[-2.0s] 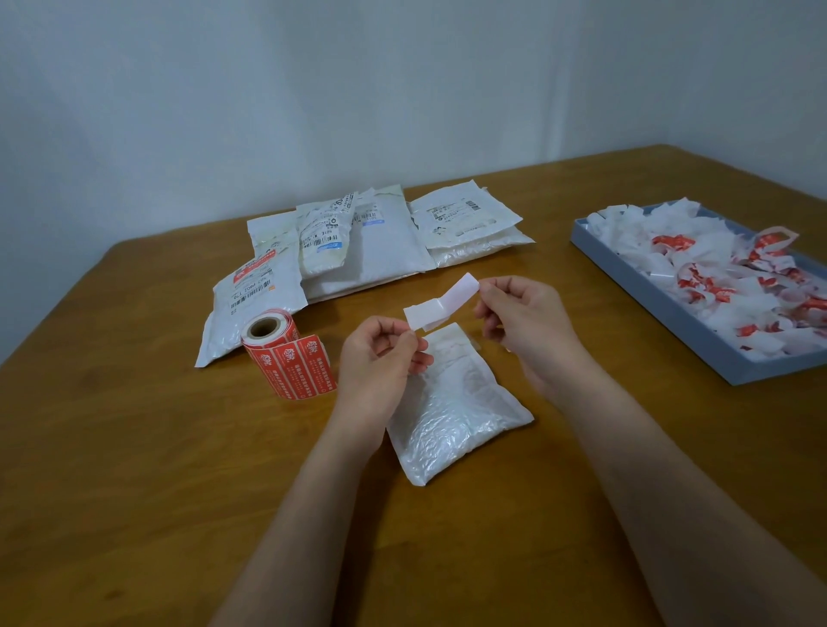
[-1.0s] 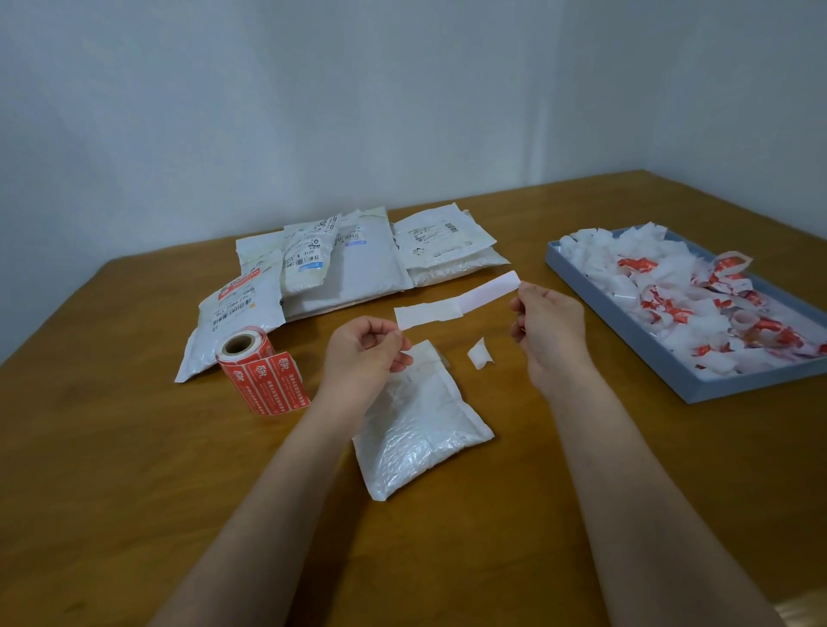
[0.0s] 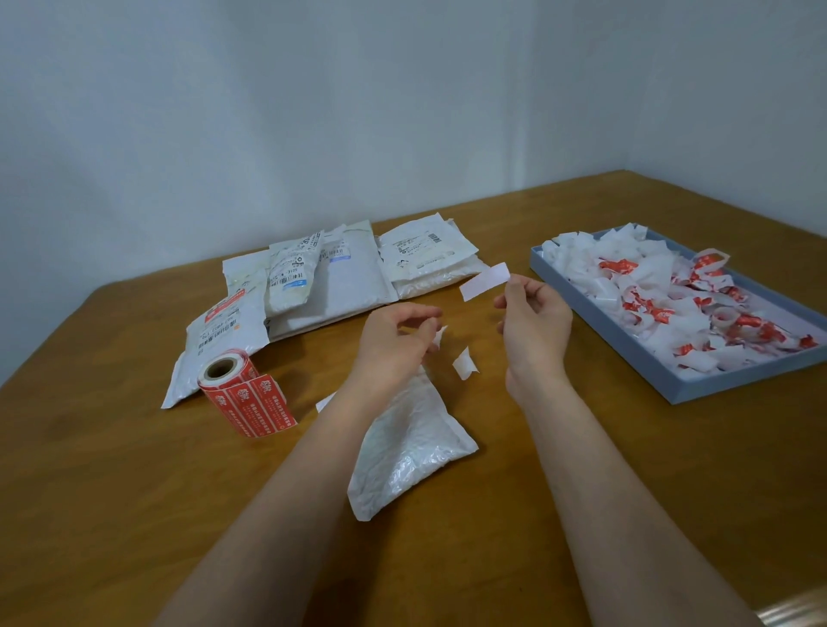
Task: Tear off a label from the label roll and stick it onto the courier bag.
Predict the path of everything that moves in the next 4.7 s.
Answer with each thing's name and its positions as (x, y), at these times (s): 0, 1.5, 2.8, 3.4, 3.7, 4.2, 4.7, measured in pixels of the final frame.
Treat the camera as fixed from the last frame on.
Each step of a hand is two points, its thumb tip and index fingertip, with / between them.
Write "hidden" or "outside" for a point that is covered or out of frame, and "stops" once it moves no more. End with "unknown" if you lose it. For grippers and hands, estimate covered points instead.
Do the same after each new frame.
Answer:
red label sticker: (485, 281) (375, 337) (357, 346) (368, 385) (375, 393) stops
white label backing paper: (439, 336) (418, 343) stops
left hand: (434, 317)/(444, 305) (342, 346)/(342, 342) (325, 355)/(328, 361) (337, 385)/(337, 395) (344, 391)/(345, 400) (349, 395)/(351, 404) (352, 396)/(353, 405)
right hand: (517, 277)/(507, 275) (408, 317)/(409, 330) (385, 327)/(393, 334) (389, 367)/(398, 377) (396, 374)/(402, 383) stops

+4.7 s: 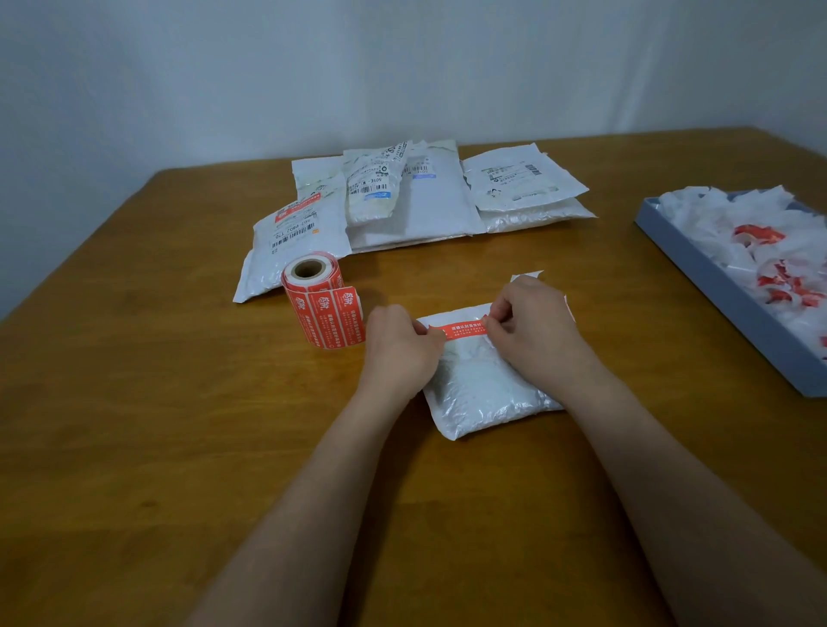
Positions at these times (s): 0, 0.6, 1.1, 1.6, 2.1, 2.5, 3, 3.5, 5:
left hand: (434, 323)/(431, 333) (450, 331)/(441, 348) (449, 333)/(436, 345) (440, 330)/(428, 314) (435, 329)/(441, 317) (437, 337)/(433, 322) (441, 347)/(462, 319) (442, 351)/(459, 323) (434, 346)/(446, 307)
right hand: (488, 314)/(492, 325) (484, 310)/(489, 316) (483, 313)/(490, 312) (482, 315)/(493, 295) (537, 304)/(494, 298) (531, 323)/(480, 305) (526, 350)/(471, 320) (505, 340)/(461, 321) (501, 349)/(451, 306)

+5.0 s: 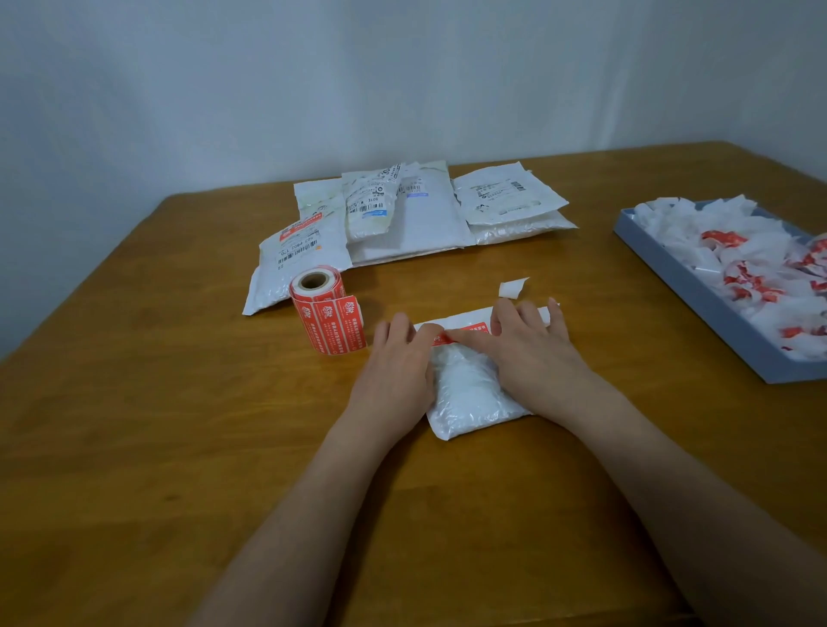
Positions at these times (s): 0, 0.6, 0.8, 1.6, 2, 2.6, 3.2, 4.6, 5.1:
red label sticker: (461, 332) (455, 338) (455, 337) (457, 336) (451, 340) (459, 339) (461, 339) (496, 233) (440, 237)
small plain white courier bag: (474, 376) (474, 376) (474, 376) (474, 376) (474, 376) (474, 376) (474, 376) (502, 281) (446, 272)
left hand: (430, 348)/(440, 313) (431, 354)/(439, 313) (431, 355)/(439, 312) (425, 346)/(424, 322) (426, 351)/(431, 350) (426, 360)/(439, 331) (426, 363)/(437, 316) (422, 299)/(425, 261) (447, 315)/(441, 279)
right hand: (492, 349)/(444, 311) (495, 347)/(456, 311) (492, 347)/(460, 310) (512, 341)/(482, 324) (509, 349)/(471, 316) (487, 352)/(451, 320) (497, 349)/(470, 316) (549, 286)/(528, 273) (493, 281)/(486, 262)

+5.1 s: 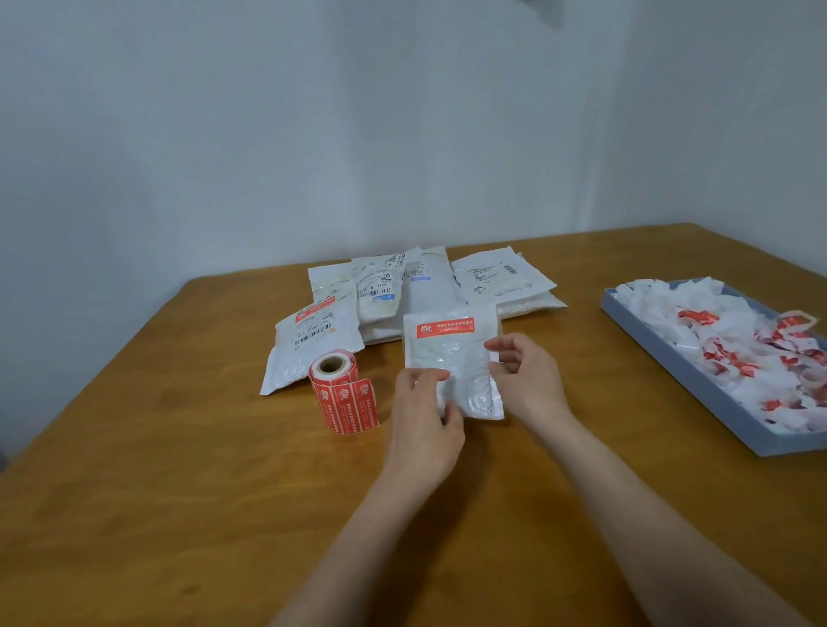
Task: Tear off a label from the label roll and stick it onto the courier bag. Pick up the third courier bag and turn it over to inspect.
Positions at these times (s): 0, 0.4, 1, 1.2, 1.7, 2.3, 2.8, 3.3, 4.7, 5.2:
red label sticker: (446, 327) (407, 343) (401, 340) stops
small plain white courier bag: (454, 359) (414, 362) (418, 353) (410, 364) stops
white courier bag printed 2009: (380, 287) (380, 287) (380, 287) (380, 287) (378, 287) (429, 290) (467, 315) (468, 384) (483, 385) (485, 399)
left hand: (454, 395)/(447, 360) (439, 398)/(440, 366) (410, 356)/(405, 322) (402, 355)/(396, 326) (406, 361)/(411, 336) (409, 356)/(405, 319) (416, 344)/(408, 331) (443, 384)/(448, 377) (445, 398)/(456, 390) (418, 394)/(429, 379)
right hand: (494, 360)/(487, 343) (459, 358)/(448, 350) (442, 332)/(424, 309) (432, 323)/(413, 295) (415, 323)/(396, 302) (462, 315)/(455, 297) (514, 328)/(498, 316) (537, 358)/(514, 358) (522, 367)/(503, 370) (589, 319)/(542, 331)

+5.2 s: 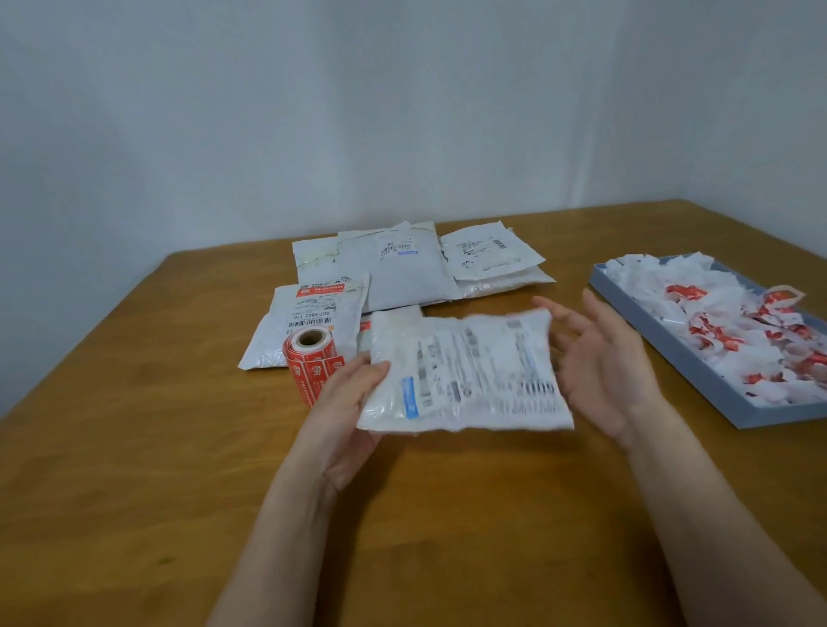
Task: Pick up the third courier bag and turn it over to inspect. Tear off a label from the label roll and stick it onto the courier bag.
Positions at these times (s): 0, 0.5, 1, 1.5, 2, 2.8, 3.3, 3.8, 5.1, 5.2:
white courier bag printed 2009: (465, 372) (465, 421) (476, 449) (484, 455) (496, 476) (466, 465) stops
roll of red labels: (313, 363) (313, 363) (313, 363) (313, 363) (313, 363) (313, 363) (324, 366) (334, 363) (343, 377) (343, 377)
left hand: (398, 367)/(410, 353) (405, 364)/(411, 361) (437, 385)/(440, 372) (440, 386)/(424, 361) (467, 412)/(453, 374) (326, 330)/(347, 304) (299, 352)/(321, 343) (327, 368)/(334, 356) (343, 369)/(347, 372) (342, 368)/(346, 371)
right hand: (575, 291)/(527, 304) (485, 399)/(469, 333) (468, 380)/(470, 371) (483, 382)/(497, 344) (465, 402)/(478, 369) (442, 361)/(430, 334) (344, 358)/(340, 334) (347, 363)/(350, 362) (344, 373)/(348, 376) (344, 373)/(346, 375)

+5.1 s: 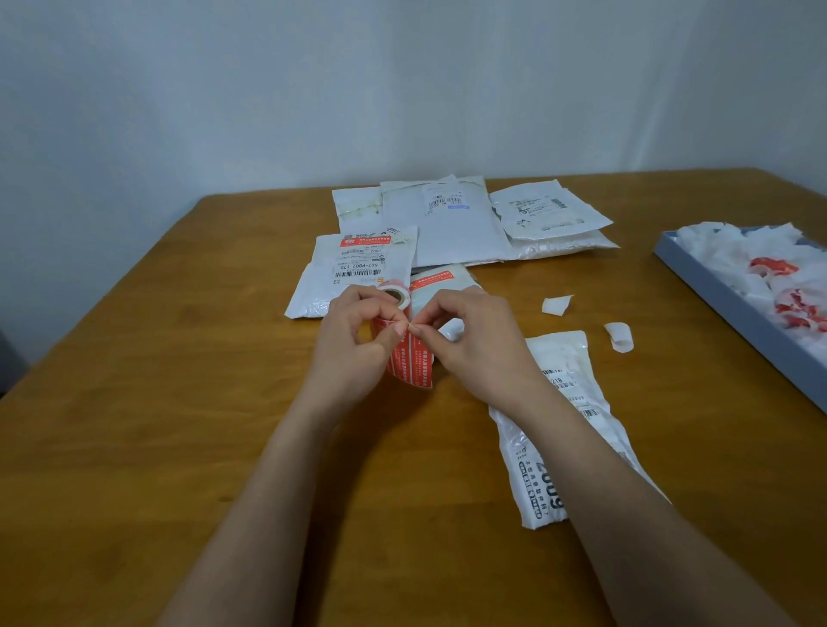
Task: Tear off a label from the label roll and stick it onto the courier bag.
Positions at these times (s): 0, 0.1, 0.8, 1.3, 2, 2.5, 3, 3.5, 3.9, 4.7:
left hand: (404, 322)/(412, 324) (403, 321)/(411, 323) (399, 322)/(409, 325) (407, 316)/(412, 295) (408, 317)/(414, 302) stops
right hand: (407, 325)/(411, 329) (407, 325)/(409, 328) (408, 326)/(410, 323) (419, 321)/(422, 320) (428, 313)/(428, 323) (429, 311)/(430, 324) (428, 308)/(426, 321) (428, 307)/(424, 324) (429, 306)/(425, 321) (430, 315)/(430, 325)

